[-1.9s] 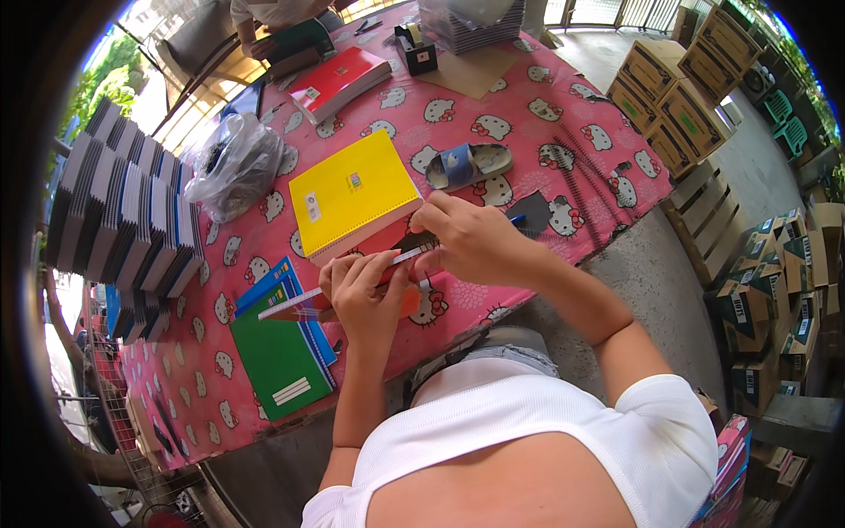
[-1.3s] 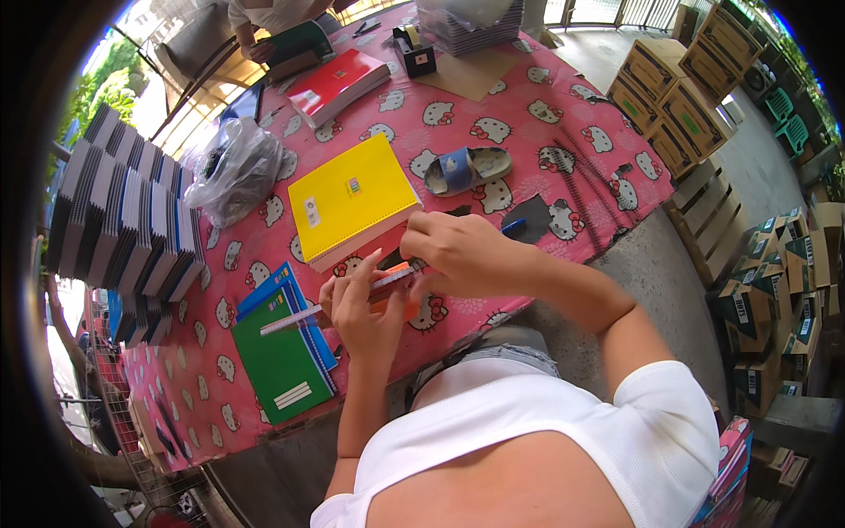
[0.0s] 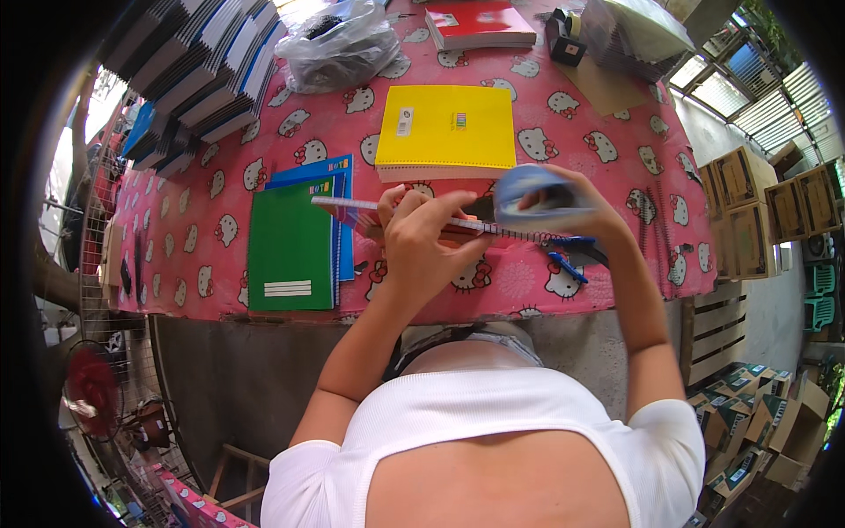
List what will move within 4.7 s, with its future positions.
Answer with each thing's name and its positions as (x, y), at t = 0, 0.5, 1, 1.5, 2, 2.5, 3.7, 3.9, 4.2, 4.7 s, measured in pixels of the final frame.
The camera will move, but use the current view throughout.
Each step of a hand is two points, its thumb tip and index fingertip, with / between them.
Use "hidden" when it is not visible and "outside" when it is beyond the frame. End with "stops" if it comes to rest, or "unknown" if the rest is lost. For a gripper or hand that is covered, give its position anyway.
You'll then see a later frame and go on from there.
red spiral notebook: (422, 227) (416, 223) (419, 233) (415, 227) (416, 221) (362, 172) (351, 183) (230, 200) (187, 237) (296, 242)
blue slide sandal: (541, 198) (480, 180) (464, 142) (429, 150) (512, 110) (583, 163) stops
blue-handled pliers: (565, 257) (565, 257) (565, 257) (565, 257) (565, 257) (557, 257) (545, 231) (547, 241) (552, 248) (552, 248)
black spiral coil: (541, 238) (492, 217) (480, 220) (457, 212) (429, 199) (420, 151) (361, 148) (198, 156) (243, 236) (345, 254)
left hand: (481, 237)/(469, 212) (437, 225)/(415, 206) (396, 213)/(362, 198) (373, 211)/(322, 178) (343, 212)/(328, 190) (385, 296)/(369, 291) (297, 200)/(275, 206) (121, 264)/(119, 274) (228, 122)/(218, 126) (359, 185)/(342, 173)
right hand: (532, 209)/(528, 186) (502, 208)/(487, 170) (468, 186)/(448, 152) (432, 177)/(405, 146) (526, 143)/(527, 114) (549, 272)/(569, 238) (532, 245)/(536, 232) (541, 233)/(545, 217) (420, 164)/(403, 150) (393, 160)/(381, 154)

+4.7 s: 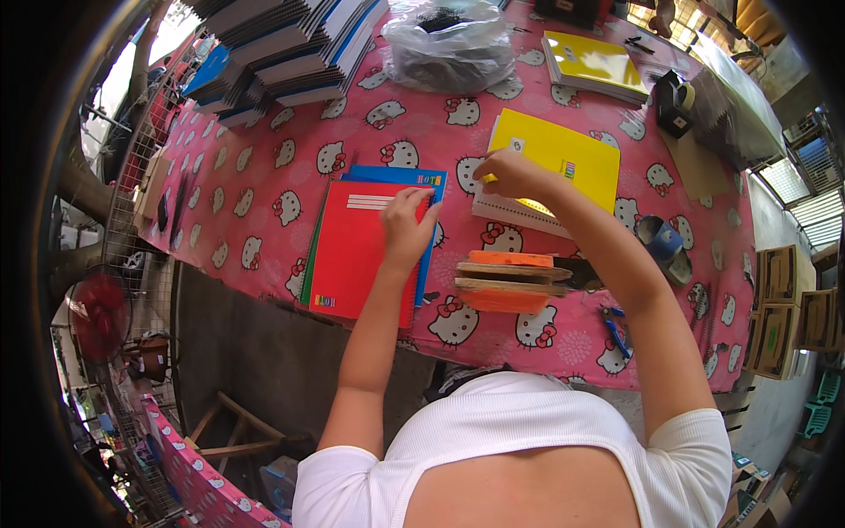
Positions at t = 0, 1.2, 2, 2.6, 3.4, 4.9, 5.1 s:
yellow spiral notebook: (557, 164) (559, 166) (577, 175) (600, 332) (668, 427) (619, 424) (604, 419)
black spiral coil: (412, 271) (424, 222) hidden hidden hidden hidden hidden
black spiral coil: hidden hidden hidden hidden (686, 310) (610, 327) (598, 326)
left hand: (446, 207)/(430, 186) (481, 185)/(472, 170) (501, 150)/(491, 140) (488, 269)/(450, 222) (588, 302)/(588, 290) (573, 311)/(577, 299) (568, 319)/(570, 306)
right hand: (487, 190)/(475, 179) (495, 180)/(478, 166) (587, 195)/(598, 170) (553, 284)/(557, 275) (672, 306)/(674, 289) (603, 324)/(614, 316) (610, 312)/(615, 301)

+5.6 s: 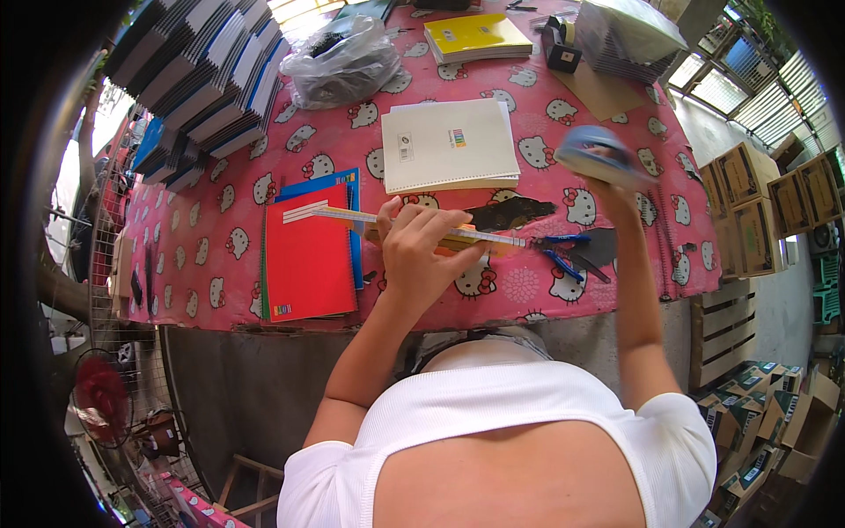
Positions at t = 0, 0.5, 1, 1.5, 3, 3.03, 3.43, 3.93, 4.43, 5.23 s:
yellow spiral notebook: (416, 230) (419, 229) (456, 237) (472, 228) (464, 227) (461, 224) (479, 220) (470, 230) (433, 185) (387, 220)
blue slide sandal: (603, 157) (583, 168) (587, 172) (524, 180) (584, 168) stops
blue-handled pliers: (560, 252) (560, 252) (560, 252) (560, 252) (560, 252) (560, 252) (560, 252) (557, 250) (555, 249) (478, 294)
black spiral coil: (554, 248) (535, 232) (528, 241) (523, 225) (462, 207) (459, 204) (475, 197) (456, 209) (438, 149) (447, 216)
left hand: (481, 241)/(464, 224) (476, 236)/(453, 197) (468, 238)/(449, 223) (460, 223)/(441, 210) (371, 200)/(365, 176) (371, 198)/(365, 174) (384, 207)/(376, 182) (377, 211)/(367, 188) (347, 172)/(327, 166) (433, 277)/(428, 267)
right hand: (574, 178)/(578, 153) (531, 217)/(520, 181) (529, 214)/(508, 183) (530, 200)/(519, 170) (597, 176)/(613, 161) (597, 170)/(616, 155) (375, 257)/(389, 172) (388, 241)/(405, 217) (562, 254)/(582, 225) (474, 308)/(476, 274)

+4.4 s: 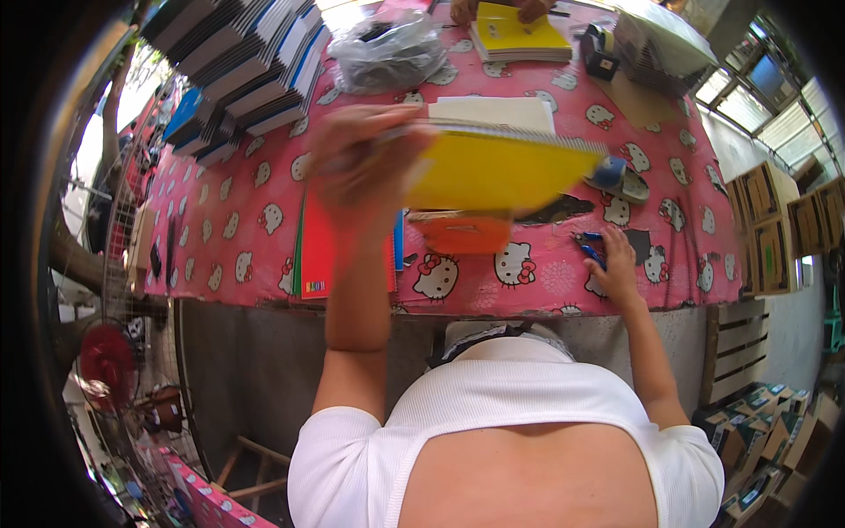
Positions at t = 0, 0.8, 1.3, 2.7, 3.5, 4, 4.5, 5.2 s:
yellow spiral notebook: (491, 169) (432, 206) (429, 203) (334, 239) stops
white spiral notebook: (491, 114) (491, 114) (491, 114) (478, 118) (478, 115) (484, 116) (484, 114) (459, 85)
blue-handled pliers: (589, 246) (525, 278) (510, 268) (579, 255) stops
orange wooden notebook holder: (462, 230) (462, 230) (462, 230) (494, 233) (483, 242) stops
black spiral coil: (502, 133) (495, 203) (473, 200) (292, 252) stops
left hand: (418, 145)/(400, 135) (477, 262)/(475, 251) (428, 242)/(412, 248) (460, 232)/(484, 205) (433, 164)/(429, 163) (436, 165)/(430, 163) (433, 168)/(429, 165) (426, 114)/(422, 99)
right hand: (594, 252)/(614, 225) (517, 294)/(520, 261) (518, 271)/(512, 267) (454, 177)/(427, 164) (447, 169)/(429, 158) (448, 170)/(427, 159) (445, 164)/(429, 161) (471, 113)/(453, 70)

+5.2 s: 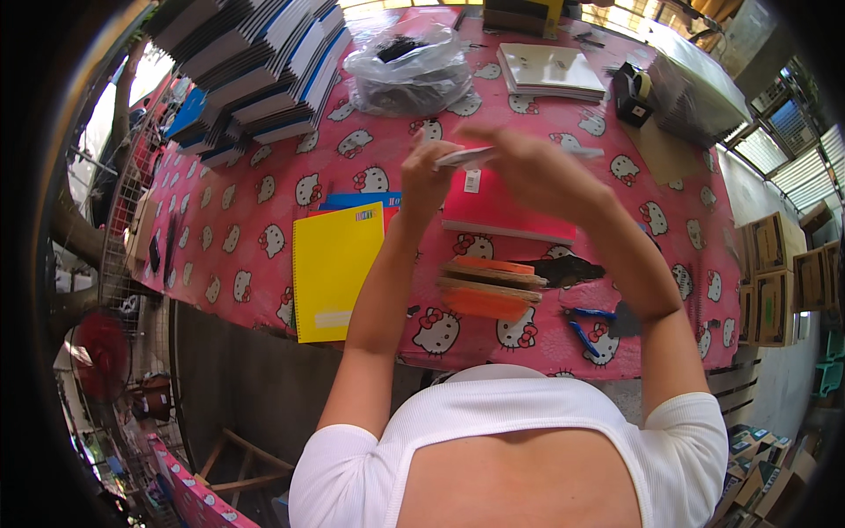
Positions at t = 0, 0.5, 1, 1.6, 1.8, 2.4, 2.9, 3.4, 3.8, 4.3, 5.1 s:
white spiral notebook: (508, 156) (520, 175) (535, 276) (568, 330) (570, 335) (549, 351) (555, 336) (548, 319) (563, 323) (553, 330) (541, 323)
blue slide sandal: (636, 241) (636, 241) (636, 241) (636, 241) (636, 241) (636, 241) (636, 241) (636, 241) (636, 241) (640, 236) (588, 252)
black spiral coil: hidden hidden hidden (683, 299) (606, 304) (600, 331) (606, 312) (608, 305) (596, 299) (614, 321) (599, 300)
left hand: (461, 156)/(459, 139) (460, 171)/(452, 158) (454, 238)/(417, 199) (565, 278)/(567, 264) (570, 287)/(567, 274) (557, 323)/(558, 312) (564, 295)/(560, 277) (559, 293)/(552, 279) (559, 292)/(553, 280) (561, 308)/(553, 283) (550, 288)/(537, 245)
right hand: (511, 171)/(500, 119) (556, 201)/(566, 177) (550, 288)/(556, 270) (672, 283)/(674, 272) (601, 311)/(605, 292) (597, 327)/(593, 315) (599, 305)/(606, 291) (589, 310)/(602, 291) (591, 301)/(597, 296) (643, 267)/(657, 244) (593, 273)/(589, 227)

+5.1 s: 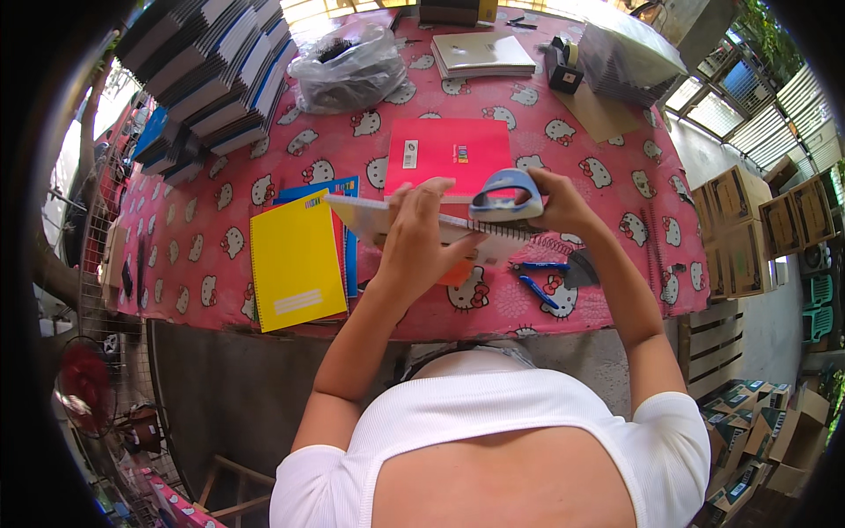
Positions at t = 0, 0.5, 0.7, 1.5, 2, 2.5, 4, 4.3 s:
white spiral notebook: (429, 228) (444, 236) (451, 236) (431, 237) (424, 232) (393, 229) (285, 262) (276, 254)
blue slide sandal: (508, 198) (498, 176) (459, 177) (382, 177) (550, 188) stops
blue-handled pliers: (539, 280) (539, 280) (539, 280) (539, 280) (539, 280) (530, 272) (520, 274) (520, 274)
black spiral coil: (526, 236) (504, 226) (491, 229) (439, 224) (434, 210) (462, 249) (325, 256) (315, 262)
left hand: (474, 235)/(451, 196) (429, 226)/(401, 209) (416, 223)/(389, 206) (357, 213)/(331, 192) (352, 201)/(341, 181) (457, 298)/(440, 293) (338, 227)/(316, 200) (327, 213)/(337, 190)
right hand: (523, 222)/(510, 179) (507, 214)/(485, 170) (484, 217)/(464, 179) (420, 189)/(392, 161) (568, 203)/(578, 177) (519, 292)/(530, 263) (395, 202)/(388, 198) (403, 195)/(387, 193)

